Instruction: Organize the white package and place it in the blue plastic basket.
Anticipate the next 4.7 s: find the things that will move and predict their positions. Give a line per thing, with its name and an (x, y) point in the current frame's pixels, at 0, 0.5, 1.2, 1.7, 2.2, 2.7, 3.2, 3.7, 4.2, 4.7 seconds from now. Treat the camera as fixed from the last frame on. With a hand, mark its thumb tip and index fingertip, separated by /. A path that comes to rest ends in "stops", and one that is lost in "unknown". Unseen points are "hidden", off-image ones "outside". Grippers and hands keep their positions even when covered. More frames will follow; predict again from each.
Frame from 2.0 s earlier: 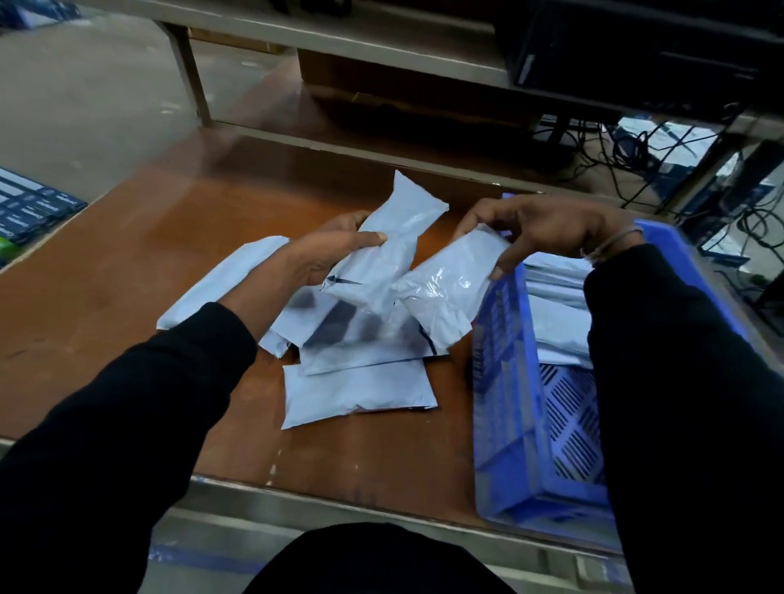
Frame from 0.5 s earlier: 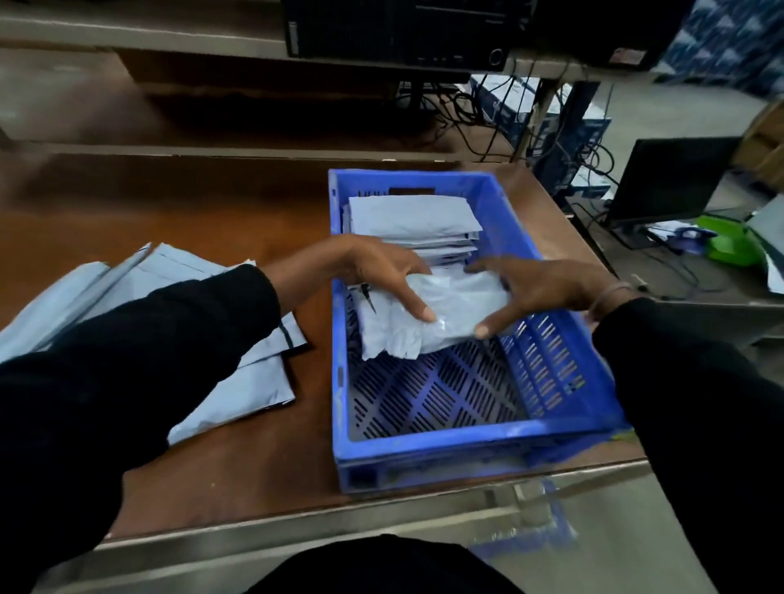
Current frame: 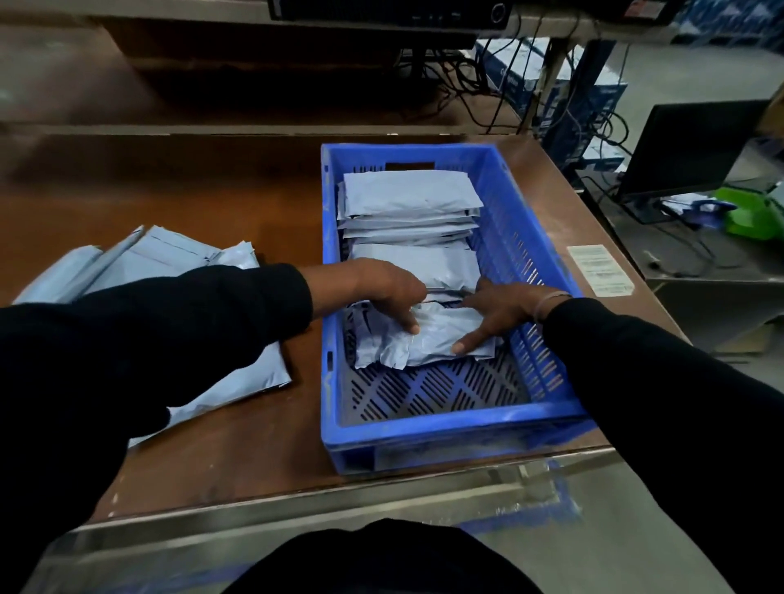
white plastic package: (374, 339) (415, 338) (422, 332) stops
small crinkled white package: (431, 333) (430, 317) (434, 302) (424, 302) stops
glossy white package: (235, 260) (235, 260) (235, 260) (235, 260) (235, 260) (215, 289) (217, 258) (228, 216) (278, 186) (432, 225)
left hand: (419, 331)/(405, 306) (410, 301)/(404, 289) (419, 310)/(399, 286) (392, 252)/(384, 225) (196, 245)/(196, 243) (165, 303)/(167, 294) (184, 272)/(172, 237) (218, 245)/(216, 200) (251, 195)/(276, 150) (395, 209)/(386, 187)
right hand: (454, 349)/(454, 311) (456, 336)/(455, 298) (456, 321)/(473, 285) (432, 254)/(425, 229) (263, 236)/(268, 225) (223, 281)/(245, 277) (237, 240)/(236, 227) (254, 171)/(239, 151) (315, 162)/(328, 113) (477, 211)/(496, 195)

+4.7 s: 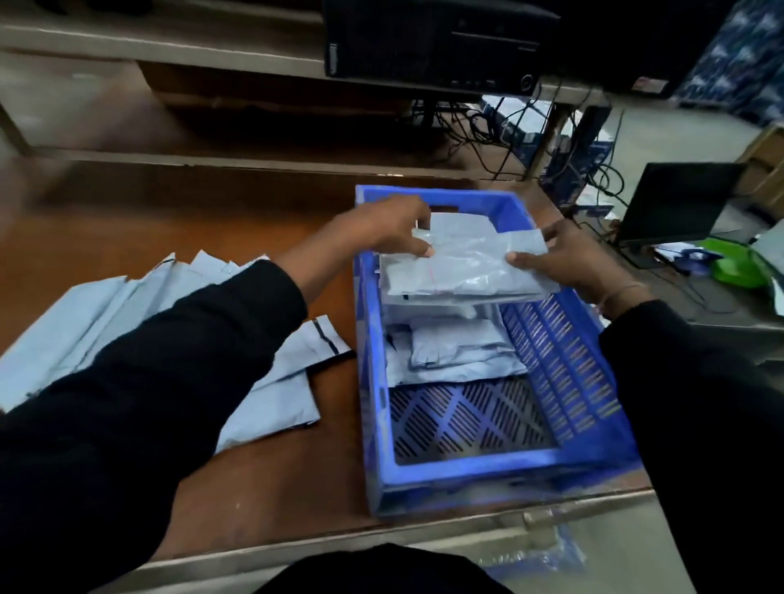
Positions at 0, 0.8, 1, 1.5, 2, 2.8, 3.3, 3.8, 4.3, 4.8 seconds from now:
glossy white package: (466, 267) (450, 292) stops
flat white package: (194, 330) (194, 330) (194, 330) (194, 330) (194, 330) (185, 340) (202, 316) (117, 315) (119, 316) (157, 303)
shiny white package: hidden hidden hidden hidden hidden hidden (153, 285) (180, 309) (210, 303) (200, 284)
left hand: (433, 251)/(423, 230) (423, 306)/(419, 284) (408, 304)/(416, 290) (436, 284)/(435, 263) (249, 280)/(247, 272) (157, 307)/(154, 305) (174, 289)/(171, 288) (105, 287)/(124, 282) (110, 286)/(126, 277) (158, 254)/(187, 263)
right hand: (511, 257)/(529, 243) (472, 299)/(485, 277) (465, 307)/(472, 286) (452, 283)/(456, 265) (272, 263)/(280, 260) (201, 313)/(213, 315) (239, 292)/(241, 282) (203, 292)/(220, 303) (243, 290)/(238, 291) (241, 272)/(247, 268)

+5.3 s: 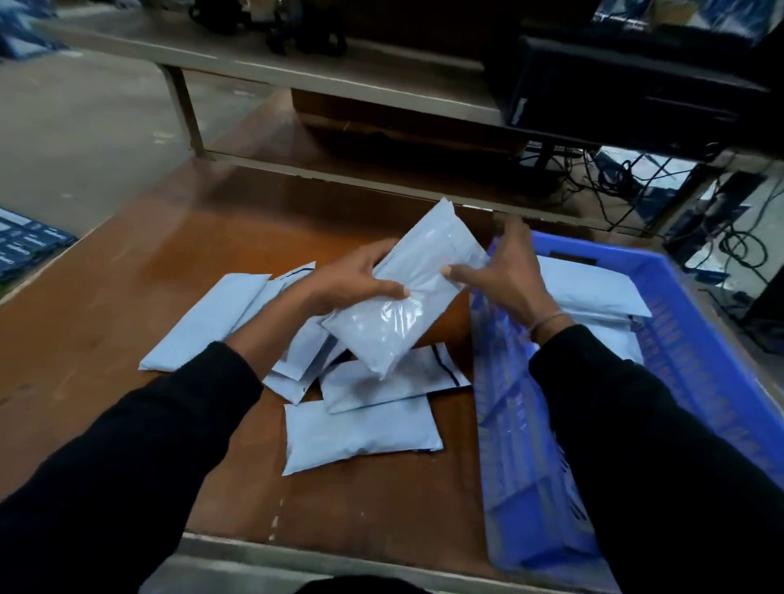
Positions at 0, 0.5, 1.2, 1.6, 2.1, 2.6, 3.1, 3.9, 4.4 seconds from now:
flat white package: (398, 294) (567, 291) (592, 347) (597, 347) (591, 354) hidden hidden hidden hidden
shiny white package: (407, 288) (570, 284) (595, 337) (597, 336) (592, 341) stops
white package with black stripe: (394, 378) (394, 378) (394, 378) (394, 378) (394, 378) (394, 378) (397, 366) (369, 420) (369, 425)
plump white package: (361, 431) (361, 431) (361, 431) (361, 431) (361, 431) (361, 431) (361, 431) (361, 431) (367, 455)
left hand: (411, 294)/(412, 251) (564, 285)/(551, 264) (569, 326)/(566, 300) (547, 339)/(561, 322) (573, 327)/(576, 295) (390, 312)/(382, 296) (395, 391)/(384, 363) (347, 438)/(342, 412) (350, 460)/(335, 411)
right hand: (446, 268)/(491, 221) (626, 280)/(629, 266) (629, 337)/(670, 329) (611, 346)/(627, 328) (630, 341)/(616, 310) (440, 356)/(428, 334) (427, 362)/(426, 357) (410, 429)/(404, 385) (420, 435)/(417, 408)

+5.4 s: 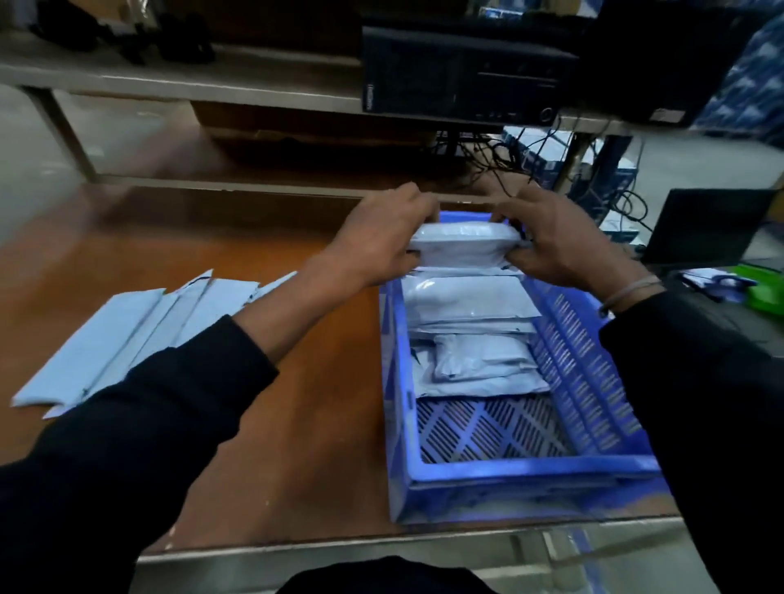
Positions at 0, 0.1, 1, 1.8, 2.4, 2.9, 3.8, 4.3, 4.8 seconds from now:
white package with black stripe: (463, 236) (481, 245) (468, 283) (477, 282) stops
plump white package: (463, 249) (480, 257) (463, 300) hidden hidden hidden hidden hidden hidden
thin white package: (209, 323) (209, 323) (209, 323) (203, 326) (198, 328) (244, 306) (336, 257) (467, 257) (527, 373)
white package with folded flap: hidden hidden hidden hidden (198, 379) (186, 355) (293, 268) (414, 256) (410, 225)
padded white package: hidden hidden hidden hidden hidden hidden (286, 278) (393, 265) (372, 237)
left hand: (416, 256)/(426, 222) (433, 262)/(447, 231) (445, 313)/(448, 267) (261, 296)/(250, 276) (155, 324)/(156, 312) (192, 286)/(189, 289) (295, 242)/(293, 235) (403, 232)/(387, 223) (383, 212)/(370, 203)
right hand: (513, 250)/(500, 223) (532, 262)/(521, 233) (495, 305)/(502, 266) (287, 299)/(292, 282) (202, 316)/(212, 319) (259, 297)/(250, 286) (362, 227)/(355, 234) (470, 239)/(476, 245) (523, 351)/(514, 346)

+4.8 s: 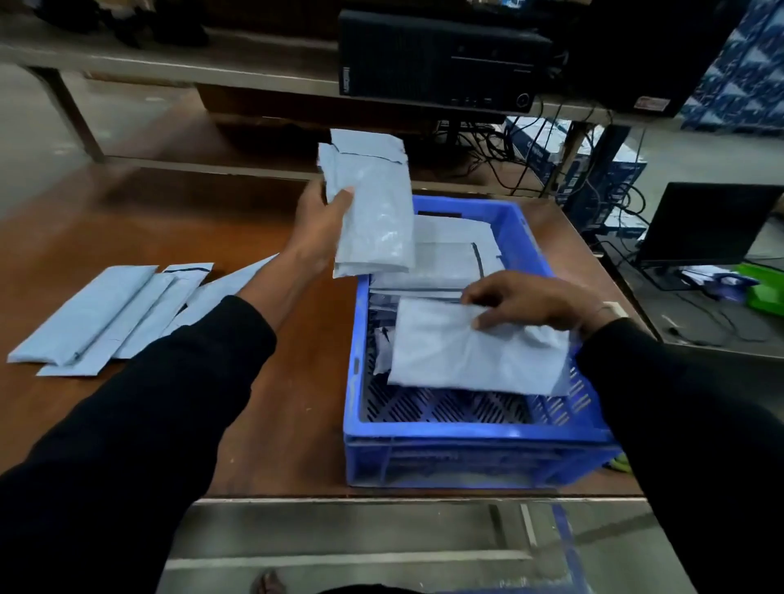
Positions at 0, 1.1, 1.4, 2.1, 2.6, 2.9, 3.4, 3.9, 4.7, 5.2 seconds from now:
thin white package: (478, 348) (448, 404) (448, 404) hidden hidden hidden hidden hidden hidden hidden
white package with folded flap: (372, 202) (429, 237) (449, 240) (447, 404) (450, 405) (450, 405) hidden hidden hidden hidden
padded white package: (341, 214) (398, 248) (396, 247) (392, 232) (430, 288) (435, 314) (439, 402) (443, 401) (437, 398) (433, 397)
left hand: (349, 189)/(340, 181) (413, 221)/(407, 220) (402, 204)/(412, 215) (382, 204)/(384, 210) (447, 261)/(442, 260) (462, 290)/(453, 290) (443, 300)/(433, 292) (428, 284)/(428, 268) (206, 293)/(213, 285) (191, 291)/(195, 282)
right hand: (477, 327)/(468, 322) (451, 226)/(450, 239) (465, 239)/(465, 230) (452, 382)/(446, 368) (508, 282)/(516, 253) (477, 353)/(467, 260) (484, 435)/(472, 372) (466, 390)/(471, 355) (258, 282)/(259, 286) (246, 308)/(243, 301)

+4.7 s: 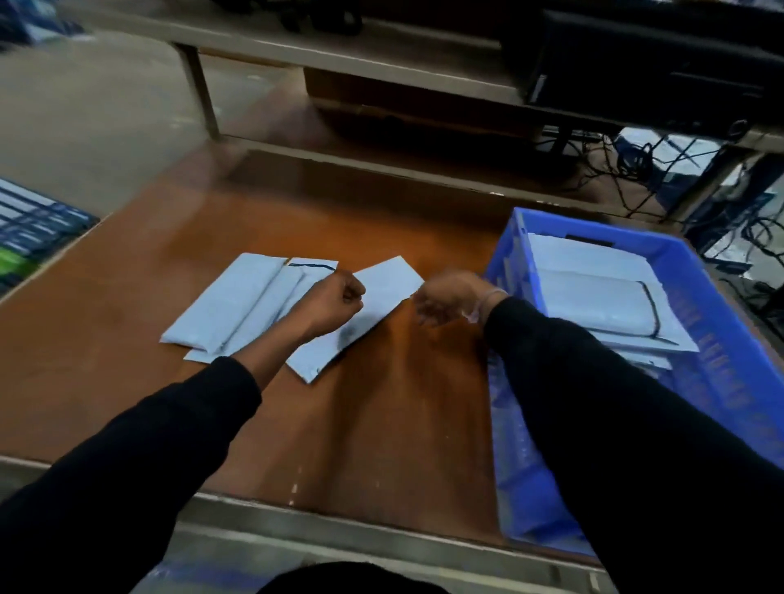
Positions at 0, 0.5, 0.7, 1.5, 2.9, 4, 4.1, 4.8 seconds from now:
long white package: (361, 312) (355, 310) (362, 297) (306, 272) (450, 256) (659, 458) (637, 462) (627, 461)
white plastic package: hidden hidden hidden (365, 281) (457, 247) (695, 458) (670, 463) (662, 466)
left hand: (357, 301)/(361, 293) (333, 294)/(336, 284) (357, 284)/(348, 270) (301, 257)/(297, 246) (431, 276)/(470, 221) (614, 424)/(599, 391) (589, 431)/(578, 400) (597, 409)/(585, 382)
right hand: (415, 299)/(415, 302) (380, 318)/(382, 311) (392, 291)/(389, 277) (373, 290)/(411, 283) (493, 242)/(525, 158) (724, 447)/(738, 416) (703, 461)/(714, 430) (668, 445)/(687, 406)

